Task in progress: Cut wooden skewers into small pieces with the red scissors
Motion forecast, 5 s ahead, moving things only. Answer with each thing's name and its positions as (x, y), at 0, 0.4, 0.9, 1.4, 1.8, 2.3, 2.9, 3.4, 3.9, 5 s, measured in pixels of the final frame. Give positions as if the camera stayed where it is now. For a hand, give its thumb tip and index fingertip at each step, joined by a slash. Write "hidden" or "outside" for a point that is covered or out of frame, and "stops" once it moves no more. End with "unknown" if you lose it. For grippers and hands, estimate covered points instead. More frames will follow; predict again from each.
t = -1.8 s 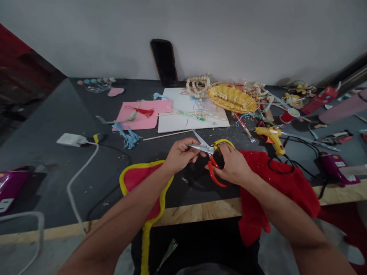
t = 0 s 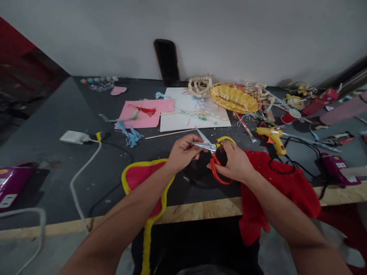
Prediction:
left hand: (207, 145)/(202, 146) (206, 149)/(203, 149) (206, 146)/(202, 147) (206, 150)/(202, 149) (206, 151)/(202, 149) (205, 150)/(203, 149) (205, 151)/(204, 152) (206, 151)/(204, 151) (207, 153)/(202, 155) (207, 148)/(203, 148)

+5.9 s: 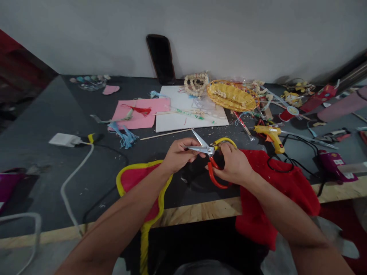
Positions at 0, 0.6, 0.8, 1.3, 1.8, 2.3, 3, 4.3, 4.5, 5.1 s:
red and yellow handled scissors: (212, 152) (212, 153) (212, 153) (213, 154) (213, 155) (212, 155) (212, 157) (217, 147) (218, 146) (215, 149)
short wooden skewer piece: hidden hidden hidden hidden hidden hidden hidden (192, 139) (186, 131) (204, 146)
left hand: (204, 151)/(201, 150) (205, 152)/(202, 153) (204, 152)/(202, 151) (204, 152)/(202, 152) (204, 151)/(202, 152) (207, 154)/(199, 160) (204, 151)/(201, 156) (194, 136)/(191, 138) (188, 133)/(188, 135) (198, 146)/(201, 146)
right hand: (208, 165)/(216, 148) (208, 166)/(214, 147) (209, 165)/(215, 147) (209, 169)/(216, 154) (208, 170)/(214, 155) (207, 168)/(213, 149) (207, 172)/(214, 157) (213, 159)/(221, 145) (218, 157)/(224, 142) (216, 160)/(221, 144)

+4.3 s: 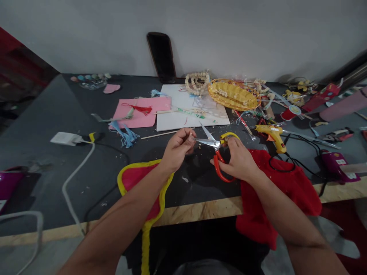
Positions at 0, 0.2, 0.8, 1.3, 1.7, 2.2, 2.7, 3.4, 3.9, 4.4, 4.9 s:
red and yellow handled scissors: (218, 146) (219, 146) (216, 148) (232, 132) (239, 132) (236, 134) (239, 132) (233, 135) (230, 137) (214, 148) (213, 147)
short wooden skewer piece: (193, 138) (187, 130) (205, 146) (192, 140) (187, 132) (193, 133) (199, 145) (200, 144) (195, 140) (188, 135) (187, 134)
left hand: (195, 135)/(192, 137) (189, 132)/(189, 134) (199, 145)/(202, 145) (198, 141)/(198, 142) (191, 134)/(194, 134) (192, 137)/(196, 131) (195, 146)/(200, 145) (195, 143)/(199, 143) (197, 143)/(201, 144) (202, 142)/(195, 141) (203, 143)/(192, 141)
right hand: (214, 158)/(222, 144) (219, 156)/(225, 141) (217, 160)/(222, 144) (225, 144)/(235, 137) (227, 142)/(237, 136) (225, 144)/(236, 138) (225, 144)/(236, 138) (223, 145)/(233, 141) (220, 149)/(229, 141) (208, 162)/(217, 147) (209, 161)/(217, 147)

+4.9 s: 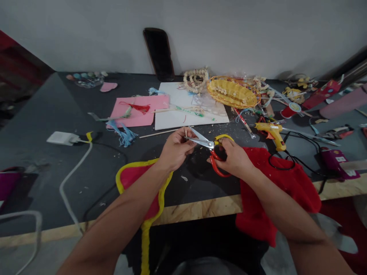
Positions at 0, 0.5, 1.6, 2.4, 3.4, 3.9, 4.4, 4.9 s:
red and yellow handled scissors: (212, 146) (213, 146) (214, 148) (222, 139) (224, 137) (214, 145) stops
short wooden skewer piece: (186, 133) (184, 134) (185, 136) (197, 141) (194, 136) (182, 133) (186, 135) (188, 138)
left hand: (202, 142)/(190, 139) (200, 142)/(188, 136) (199, 146)/(187, 137) (196, 144)/(197, 140) (197, 138)/(201, 137) (195, 135)/(191, 134) (198, 139)/(192, 137) (199, 141)/(193, 140)
right hand: (208, 160)/(216, 146) (209, 160)/(218, 148) (210, 162)/(221, 153) (216, 150)/(228, 148) (218, 148)/(230, 147) (209, 159)/(219, 149) (208, 158)/(216, 144) (207, 158)/(215, 145)

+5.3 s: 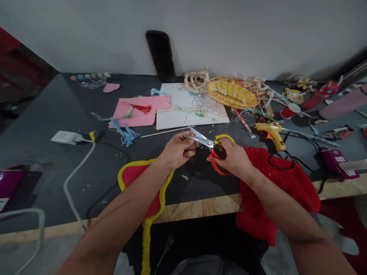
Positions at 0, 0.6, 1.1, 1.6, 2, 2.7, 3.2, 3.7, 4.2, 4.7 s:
red and yellow handled scissors: (212, 145) (218, 140) (212, 145) (240, 127) (236, 129) (238, 130) (219, 141) (214, 145) stops
short wooden skewer piece: (188, 136) (195, 137) (189, 136) (196, 140) (190, 137) (197, 134) (192, 129) (194, 137) stops
left hand: (200, 141)/(192, 141) (199, 138)/(195, 140) (201, 142)/(194, 142) (198, 142)/(199, 142) (193, 139)/(195, 137) (198, 134)/(199, 133) (196, 131)/(194, 132) (204, 140)/(199, 140) stops
right hand: (207, 158)/(215, 144) (210, 154)/(220, 143) (207, 157)/(217, 142) (229, 137)/(237, 136) (227, 139)/(233, 134) (226, 140)/(234, 136) (214, 153)/(223, 146) (210, 159)/(217, 144) stops

